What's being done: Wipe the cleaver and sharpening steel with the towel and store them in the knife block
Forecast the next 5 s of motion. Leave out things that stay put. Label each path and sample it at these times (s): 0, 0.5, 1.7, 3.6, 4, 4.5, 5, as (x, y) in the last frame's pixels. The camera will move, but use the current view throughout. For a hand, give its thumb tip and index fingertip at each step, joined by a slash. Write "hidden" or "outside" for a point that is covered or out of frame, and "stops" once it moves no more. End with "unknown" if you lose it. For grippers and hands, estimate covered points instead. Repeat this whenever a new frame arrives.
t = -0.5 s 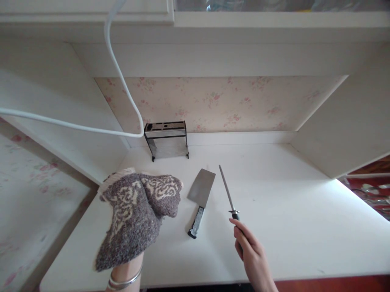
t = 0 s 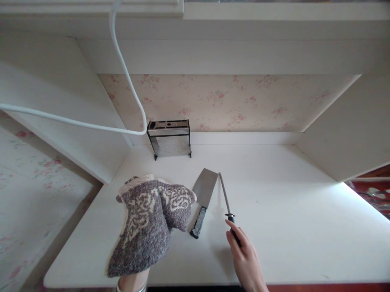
grey patterned towel: hidden hidden (203, 244) (288, 220) stops
black-handled sharpening steel: (229, 209) (219, 209) (218, 211) (218, 211) (218, 211) (219, 211) (225, 210)
right hand: (228, 232)/(226, 222) (215, 233)/(210, 220) (231, 232)/(202, 238) (302, 205)/(314, 201) (237, 221)/(236, 231) (217, 222)/(223, 236) (225, 220)/(229, 234)

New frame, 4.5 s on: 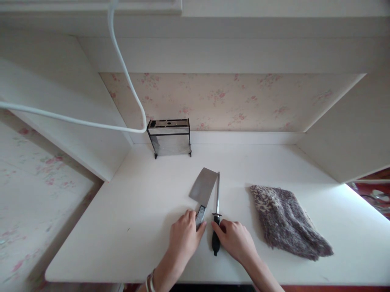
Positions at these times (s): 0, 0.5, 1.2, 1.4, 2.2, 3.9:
steel cleaver: (202, 195) (202, 196) (185, 196) (181, 200) (179, 206) (179, 208)
black-handled sharpening steel: (218, 210) (223, 209) (235, 215) stops
left hand: (202, 222)/(197, 220) (204, 220)/(197, 217) (187, 225)/(184, 227) (183, 228)/(180, 231) (182, 227)/(173, 234) (157, 124)/(160, 124)
right hand: (215, 221)/(221, 235) (224, 219)/(227, 233) (235, 228)/(240, 241) (234, 227)/(240, 241) (232, 202)/(242, 222) (199, 127)/(196, 126)

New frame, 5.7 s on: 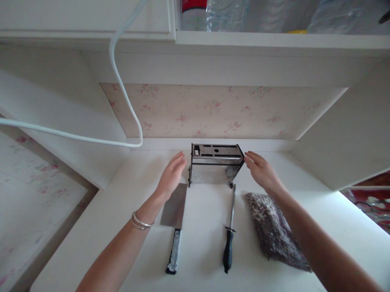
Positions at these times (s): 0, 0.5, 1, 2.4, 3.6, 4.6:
steel cleaver: (175, 217) (175, 217) (174, 217) (143, 176) (234, 124) (236, 128)
left hand: (186, 161)/(187, 155) (179, 239)/(175, 237) (173, 248)/(171, 248) (112, 201)/(108, 186) (261, 83)/(252, 92) (280, 91)/(258, 103)

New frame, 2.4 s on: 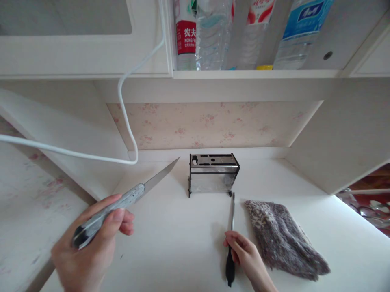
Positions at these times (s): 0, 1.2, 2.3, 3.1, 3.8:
steel cleaver: (146, 186) (225, 137) (227, 140) (232, 154) (230, 158)
left hand: (122, 207)/(118, 195) (239, 107)/(233, 113) (255, 112)/(240, 120) (242, 150)/(235, 149) (241, 156)/(234, 150)
right hand: (227, 234)/(224, 238) (229, 240)/(225, 243) stops

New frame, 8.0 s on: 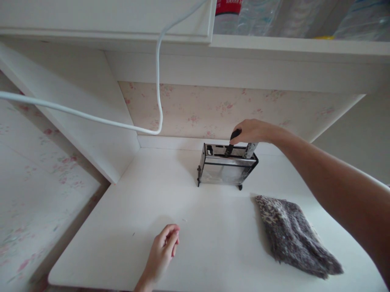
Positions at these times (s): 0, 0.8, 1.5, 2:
left hand: (178, 231)/(180, 231) (189, 178)/(192, 174) (201, 152)/(203, 151) (203, 153)/(206, 151)
right hand: (231, 143)/(234, 139) (266, 168)/(264, 158) (260, 163)/(256, 155) (259, 159)/(254, 154)

